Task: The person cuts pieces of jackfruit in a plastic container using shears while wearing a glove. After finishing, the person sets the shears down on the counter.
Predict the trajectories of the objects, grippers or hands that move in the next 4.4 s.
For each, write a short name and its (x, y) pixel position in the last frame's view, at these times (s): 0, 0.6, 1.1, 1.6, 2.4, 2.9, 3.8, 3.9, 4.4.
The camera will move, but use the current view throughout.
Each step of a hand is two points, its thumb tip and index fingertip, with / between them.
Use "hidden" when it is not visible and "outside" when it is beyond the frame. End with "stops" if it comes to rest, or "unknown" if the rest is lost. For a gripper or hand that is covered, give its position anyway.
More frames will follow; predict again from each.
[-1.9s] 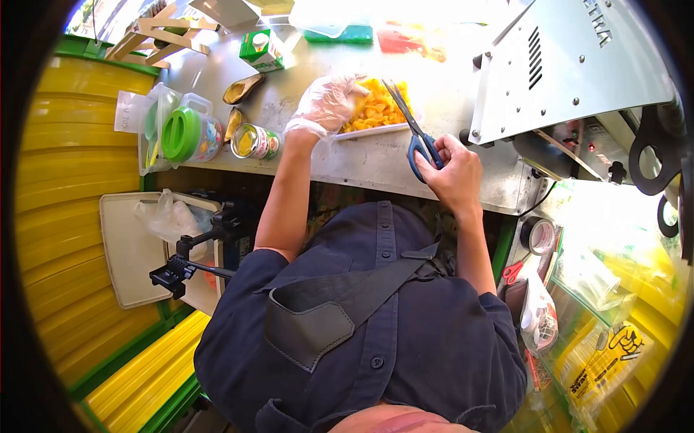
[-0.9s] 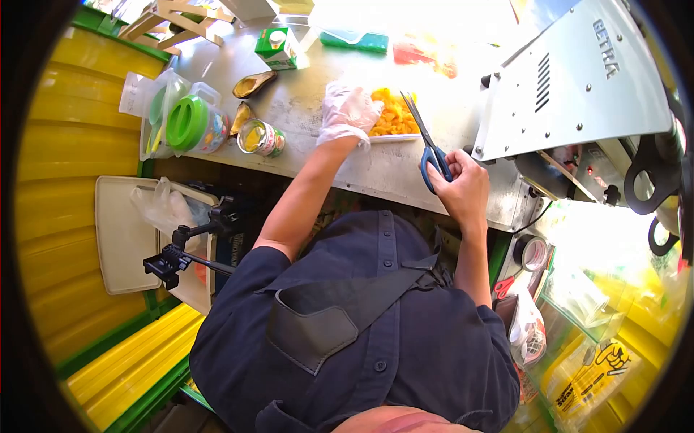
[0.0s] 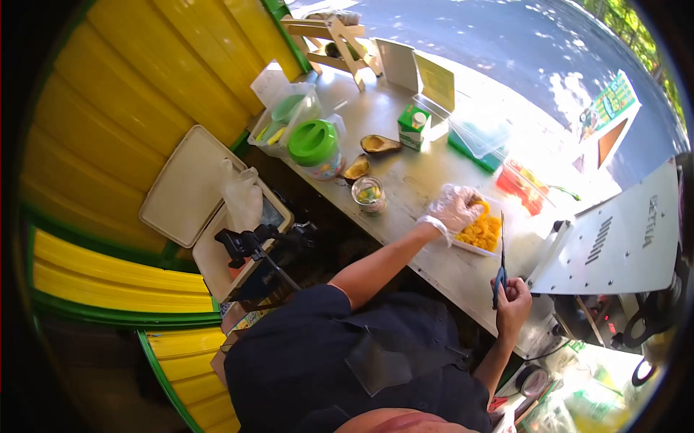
blue-handled shears: (503, 262) (492, 258) (494, 263) (490, 256) (500, 261) (510, 263) (493, 256) stops
left hand: (481, 206)/(479, 201) (478, 204)/(482, 202) (474, 210)/(475, 206) (489, 216)/(488, 215) (476, 215)/(474, 206) (489, 229)/(488, 220) (484, 209)/(488, 203) (483, 213)/(486, 206) (489, 214)/(492, 213)
right hand: (496, 281)/(503, 290) (478, 278)/(489, 279) (493, 280)/(482, 284) (497, 273)/(470, 274) (492, 274)/(487, 276) (504, 279)/(497, 281) (475, 277)/(492, 279) (475, 277)/(490, 280) (475, 277)/(493, 274)

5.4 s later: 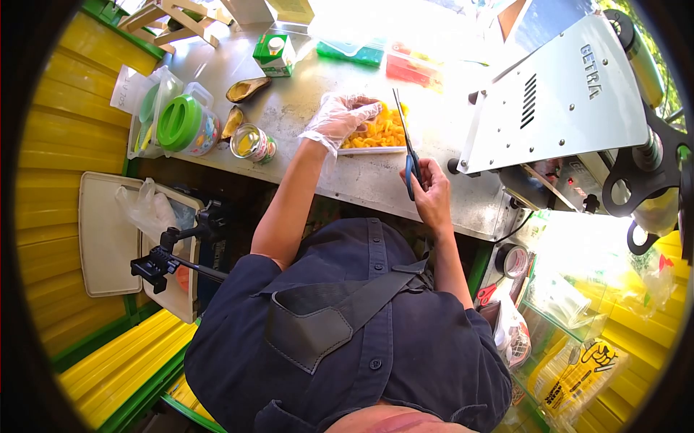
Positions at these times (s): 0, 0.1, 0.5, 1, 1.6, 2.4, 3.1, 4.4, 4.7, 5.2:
left hand: (379, 107)/(378, 105) (379, 107)/(378, 105) (380, 103)/(381, 100) (385, 108)/(387, 105) (378, 108)/(381, 101) (381, 110)/(381, 99) (384, 108)/(385, 97) (377, 129)/(366, 118) (372, 122)/(369, 116) (383, 106)/(379, 103)
right hand: (404, 171)/(411, 170) (405, 172)/(412, 169) (393, 176)/(405, 168) (397, 169)/(406, 167) (406, 170)/(415, 165) (406, 175)/(413, 168) (401, 171)/(418, 161) (414, 173)/(414, 175) stops

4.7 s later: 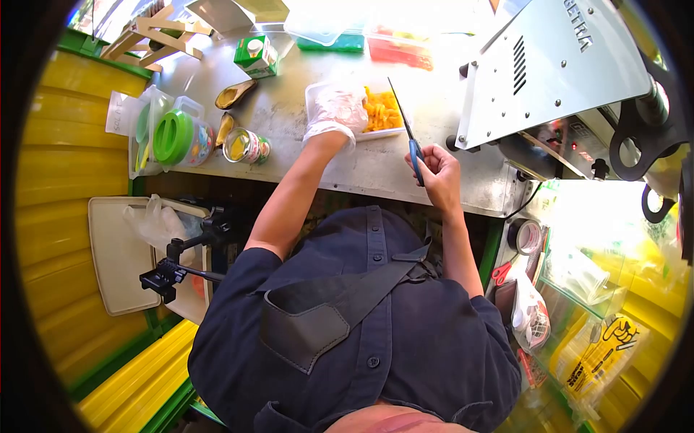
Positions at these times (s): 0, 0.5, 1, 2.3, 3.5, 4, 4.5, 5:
left hand: (360, 108)/(356, 103) (366, 90)/(364, 87) (371, 102)/(375, 102) (363, 101)/(368, 88) (373, 93)/(372, 78) (372, 99)/(368, 81) (364, 100)/(365, 81) (372, 96)/(369, 80)

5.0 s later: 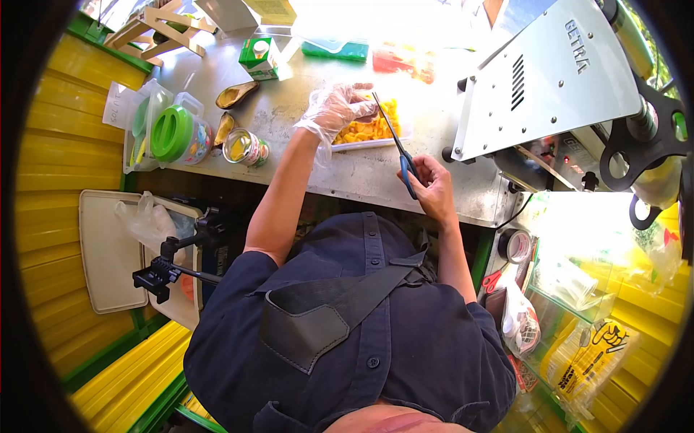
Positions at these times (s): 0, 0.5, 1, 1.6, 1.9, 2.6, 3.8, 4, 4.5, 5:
left hand: (376, 105)/(372, 89) (346, 100)/(346, 88) (343, 112)/(338, 102) (350, 106)/(351, 97) (341, 98)/(340, 87) (353, 103)/(363, 87) (343, 110)/(340, 107) (351, 104)/(346, 100) (337, 99)/(336, 90) (337, 110)/(346, 94)

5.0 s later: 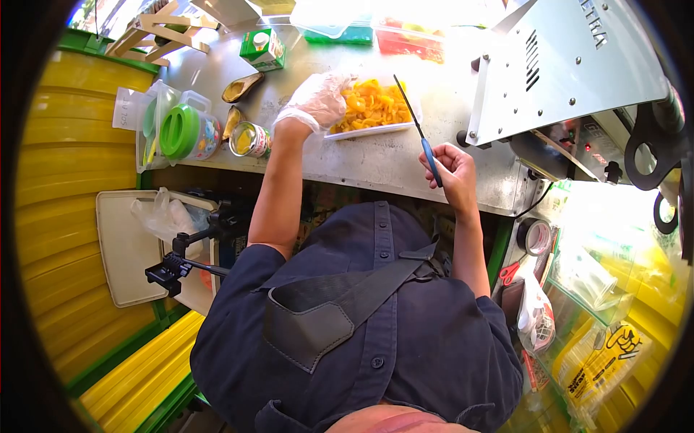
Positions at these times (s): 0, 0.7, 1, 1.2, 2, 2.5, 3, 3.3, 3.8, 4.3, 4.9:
blue-handled shears: hidden (417, 132) (415, 133) (413, 133) (403, 130) (401, 128) (411, 129) (408, 132) (409, 133) (413, 125) (406, 126)
left hand: (341, 97)/(350, 79) (354, 99)/(355, 96) (348, 99)/(354, 92) (351, 97)/(352, 88) (365, 85)/(373, 78) (368, 88)/(373, 88) (365, 89)/(372, 87) (367, 94)/(376, 80) (372, 98)/(375, 77) (367, 83)/(374, 74) (372, 82)/(383, 79)

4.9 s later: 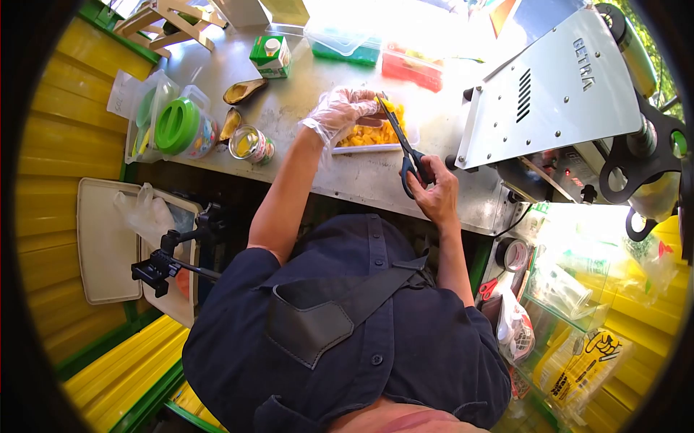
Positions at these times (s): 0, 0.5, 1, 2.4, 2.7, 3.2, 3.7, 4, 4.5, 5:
left hand: (380, 103)/(388, 100) (380, 107)/(387, 103) (378, 108)/(383, 100) (380, 100)/(384, 93) (388, 107)/(395, 97) (392, 119)/(402, 109) (382, 115)/(390, 110) (375, 123)/(382, 114) (357, 113)/(365, 109) (347, 107)/(352, 103)

